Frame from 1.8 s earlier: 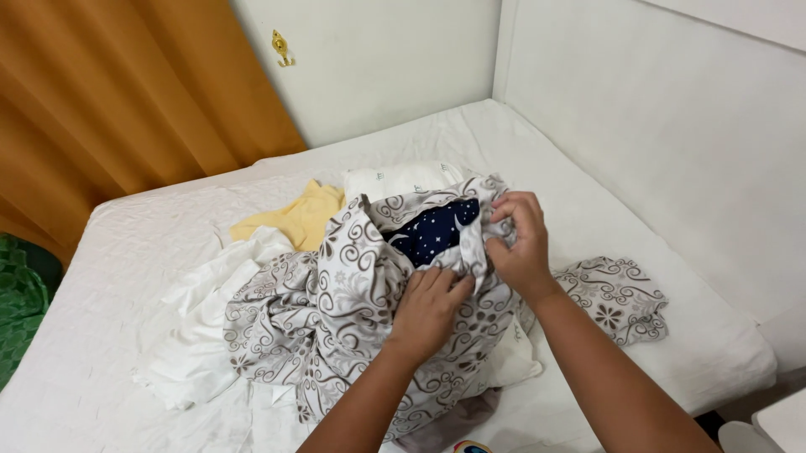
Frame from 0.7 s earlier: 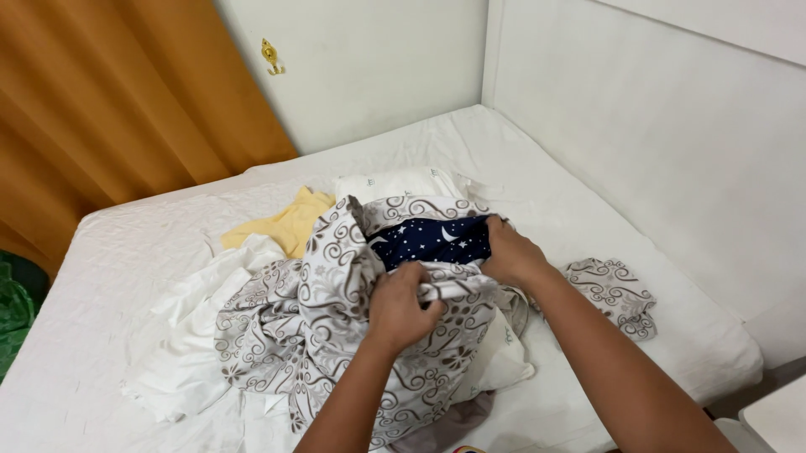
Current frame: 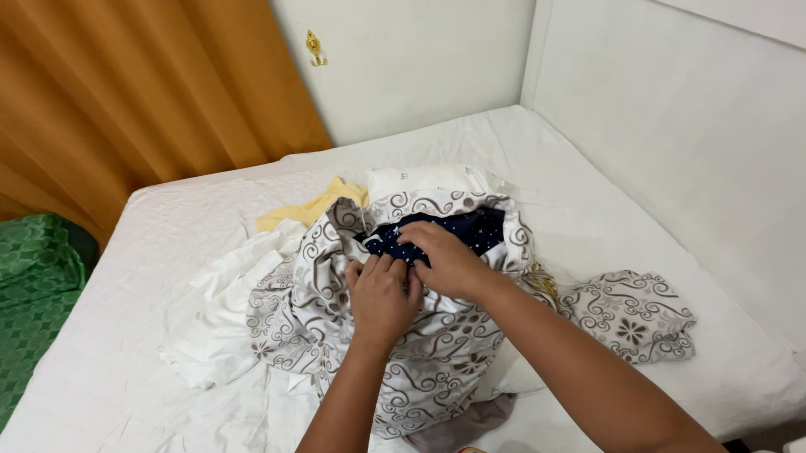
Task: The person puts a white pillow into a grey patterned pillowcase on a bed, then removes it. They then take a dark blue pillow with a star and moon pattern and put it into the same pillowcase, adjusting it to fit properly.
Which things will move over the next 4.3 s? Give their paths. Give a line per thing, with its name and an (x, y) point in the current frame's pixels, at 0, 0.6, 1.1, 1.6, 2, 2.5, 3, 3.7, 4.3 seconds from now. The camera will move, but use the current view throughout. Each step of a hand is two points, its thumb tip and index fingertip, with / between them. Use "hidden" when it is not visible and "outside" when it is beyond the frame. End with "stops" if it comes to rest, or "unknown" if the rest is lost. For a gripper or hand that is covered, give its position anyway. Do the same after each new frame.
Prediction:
grey patterned pillowcase: (416, 321) (420, 318) (439, 316) (442, 326) (431, 328) (437, 331) (430, 332) (393, 336) (389, 345)
dark blue star and moon pillow: (435, 239) (427, 247) (444, 231) (442, 239) (418, 239) (430, 247) (426, 248) (356, 231) (367, 236)
left hand: (414, 273)/(404, 275) (387, 276)/(376, 254) (382, 272)/(368, 267) (378, 294)/(365, 273) (457, 271)/(459, 225) (475, 292)/(448, 215) (417, 261)/(420, 246) (293, 216)/(303, 210) (373, 243)/(383, 239)
right hand: (416, 261)/(405, 239) (421, 280)/(425, 236) (495, 211)/(494, 205) (502, 217)/(496, 214) (467, 223)/(464, 205) (478, 266)/(487, 228) (471, 263)/(497, 219) (451, 313)/(448, 267) (420, 247)/(429, 216)

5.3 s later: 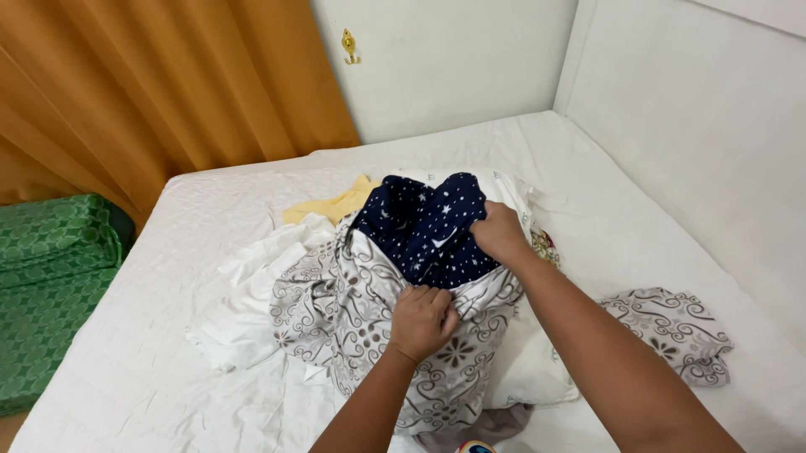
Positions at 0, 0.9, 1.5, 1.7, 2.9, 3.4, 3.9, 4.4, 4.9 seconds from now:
grey patterned pillowcase: (422, 346) (442, 343) (434, 352) (434, 351) (415, 371) (436, 372) (436, 372) (425, 370) (434, 362)
dark blue star and moon pillow: (426, 233) (445, 224) (465, 242) (468, 245) (464, 286) (492, 273) (455, 273) (433, 279) (401, 274)
left hand: (450, 306)/(446, 306) (436, 288)/(394, 250) (432, 316)/(395, 276) (422, 307)/(384, 271) (382, 265)/(377, 270) (443, 272)/(449, 207) (383, 257)/(358, 217) (518, 323)/(508, 233) (440, 268)/(430, 257)
right hand: (476, 226)/(476, 220) (468, 232)/(486, 176) (407, 281)/(407, 203) (418, 283)/(420, 233) (460, 316)/(440, 290) (466, 271)/(450, 223) (521, 254)/(536, 232) (488, 246)/(473, 250) (482, 280)/(475, 253)

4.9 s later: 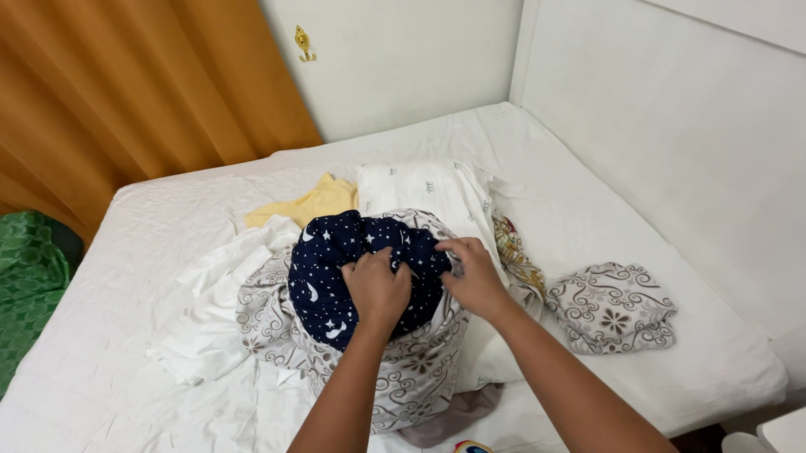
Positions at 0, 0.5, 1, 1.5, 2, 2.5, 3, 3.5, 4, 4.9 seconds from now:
grey patterned pillowcase: (403, 365) (403, 361) (380, 378) (365, 363) (377, 348) (392, 350) (398, 359) (400, 371) (401, 374) (402, 361)
dark blue star and moon pillow: (365, 277) (358, 268) (348, 271) (344, 251) (375, 229) (400, 220) (429, 232) (438, 239) (452, 252) (483, 267)
left hand: (404, 267)/(394, 256) (323, 254)/(330, 241) (281, 263)/(280, 247) (331, 238)/(327, 212) (371, 277)/(376, 271) (363, 322)/(363, 321) (371, 319)/(336, 287) (389, 339)/(354, 295) (379, 317)/(350, 296) (370, 284)/(363, 276)
right hand: (447, 276)/(439, 250) (445, 275)/(438, 241) (441, 306)/(439, 291) (342, 307)/(359, 218) (407, 239)/(415, 227) (450, 204)/(447, 200) (480, 221)/(489, 205) (365, 272)/(348, 220) (385, 281)/(371, 253) (431, 275)/(431, 274)

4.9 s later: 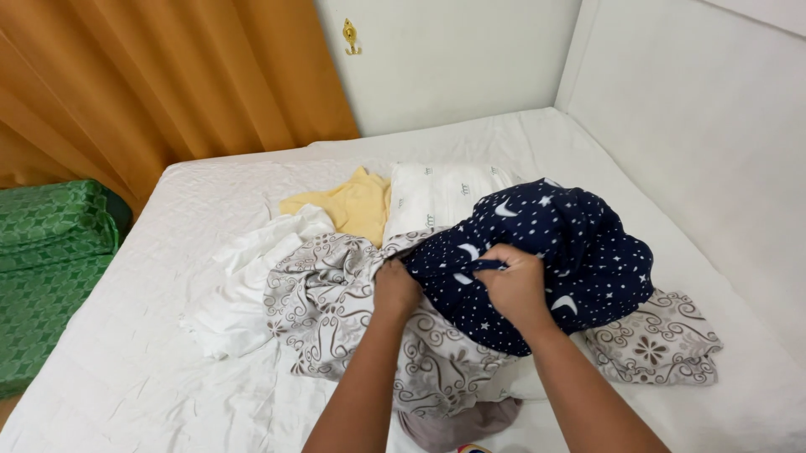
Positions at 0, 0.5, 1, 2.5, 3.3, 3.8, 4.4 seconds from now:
grey patterned pillowcase: (435, 355) (424, 347) (432, 348) (435, 335) (375, 312) (367, 284) (367, 181)
dark blue star and moon pillow: (531, 267) (531, 265) (529, 244) (527, 243) (519, 300) (497, 329) (494, 316)
left hand: (406, 274)/(399, 265) (371, 285)/(369, 267) (446, 288)/(404, 246) (411, 289)/(417, 290) (366, 249)/(334, 217) (364, 237)/(358, 235) (405, 187)/(403, 172)
right hand: (474, 269)/(475, 268) (534, 248)/(540, 240) (468, 285)/(462, 224) (491, 231)/(489, 225) (453, 256)/(447, 243) (458, 274)/(454, 266) (465, 280)/(476, 241)

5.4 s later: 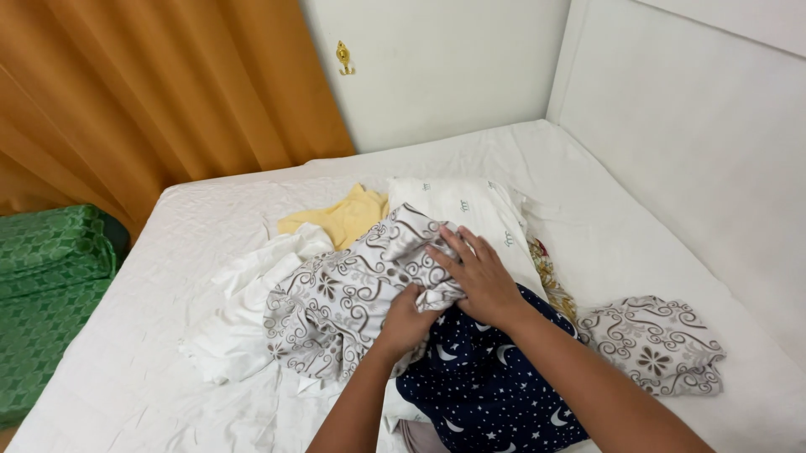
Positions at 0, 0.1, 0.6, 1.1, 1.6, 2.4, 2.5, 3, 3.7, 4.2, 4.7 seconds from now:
grey patterned pillowcase: (390, 271) (392, 271) (404, 267) (398, 230) (372, 166) (388, 267) (389, 267) (388, 271) (380, 289) (382, 286) (363, 294)
dark blue star and moon pillow: (491, 375) (491, 375) (499, 384) (498, 361) (470, 317) (479, 380) (479, 380) (488, 375) (484, 369) (482, 370) (474, 360)
left hand: (441, 302)/(432, 288) (448, 304)/(439, 289) (434, 302)/(424, 268) (418, 239)/(418, 228) (395, 185)/(396, 157) (441, 284)/(435, 273) (445, 287)/(436, 283) (450, 290)/(441, 270) (421, 263)/(426, 275) (398, 252)/(401, 257) (339, 251)/(343, 258)
right hand: (462, 297)/(427, 249) (465, 286)/(431, 249) (462, 281)/(449, 268) (466, 229)/(453, 218) (444, 169)/(461, 146) (465, 273)/(464, 256) (470, 275)/(462, 264) (485, 269)/(465, 268) (434, 325)/(445, 264) (443, 317)/(445, 297) (487, 313)/(485, 297)

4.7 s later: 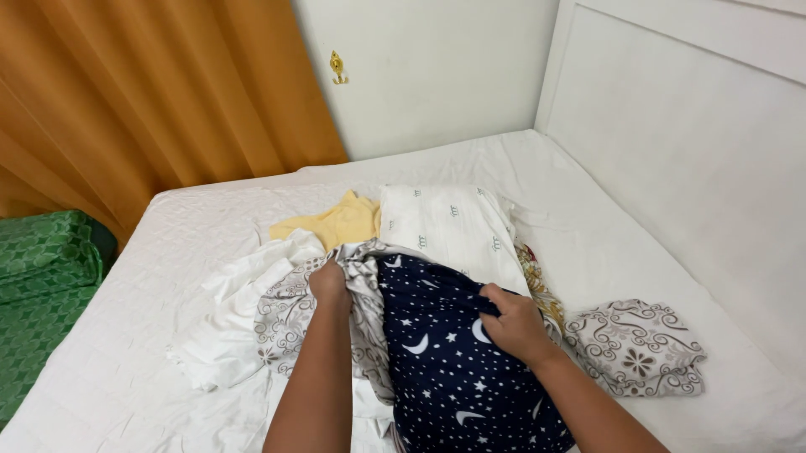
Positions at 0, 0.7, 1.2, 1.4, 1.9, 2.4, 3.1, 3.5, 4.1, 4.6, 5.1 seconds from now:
grey patterned pillowcase: (359, 296) (399, 286) (407, 281) (410, 275) (409, 222) (415, 256) (388, 261) (383, 267) (432, 262) (446, 261) (411, 260)
dark blue star and moon pillow: (469, 359) (489, 347) (500, 340) (502, 342) (490, 323) (489, 350) (485, 347) (486, 347) (511, 351) (519, 358) (515, 353)
left hand: (336, 253)/(339, 260) (425, 294)/(375, 257) (419, 270)/(405, 262) (423, 269)/(419, 258) (433, 219)/(420, 194) (437, 265)/(424, 242) (386, 233)/(378, 229) (365, 243)/(357, 246) (434, 278)/(434, 267) (442, 268)/(451, 268) (388, 263)/(392, 263)
right hand: (481, 313)/(479, 297) (516, 287)/(517, 275) (446, 317)/(458, 240) (447, 324)/(478, 241) (453, 265)/(489, 227) (457, 301)/(469, 272) (484, 284)/(487, 277) (507, 281)/(500, 268) (456, 304)/(499, 241) (481, 304)/(495, 256) (495, 307)/(500, 268)

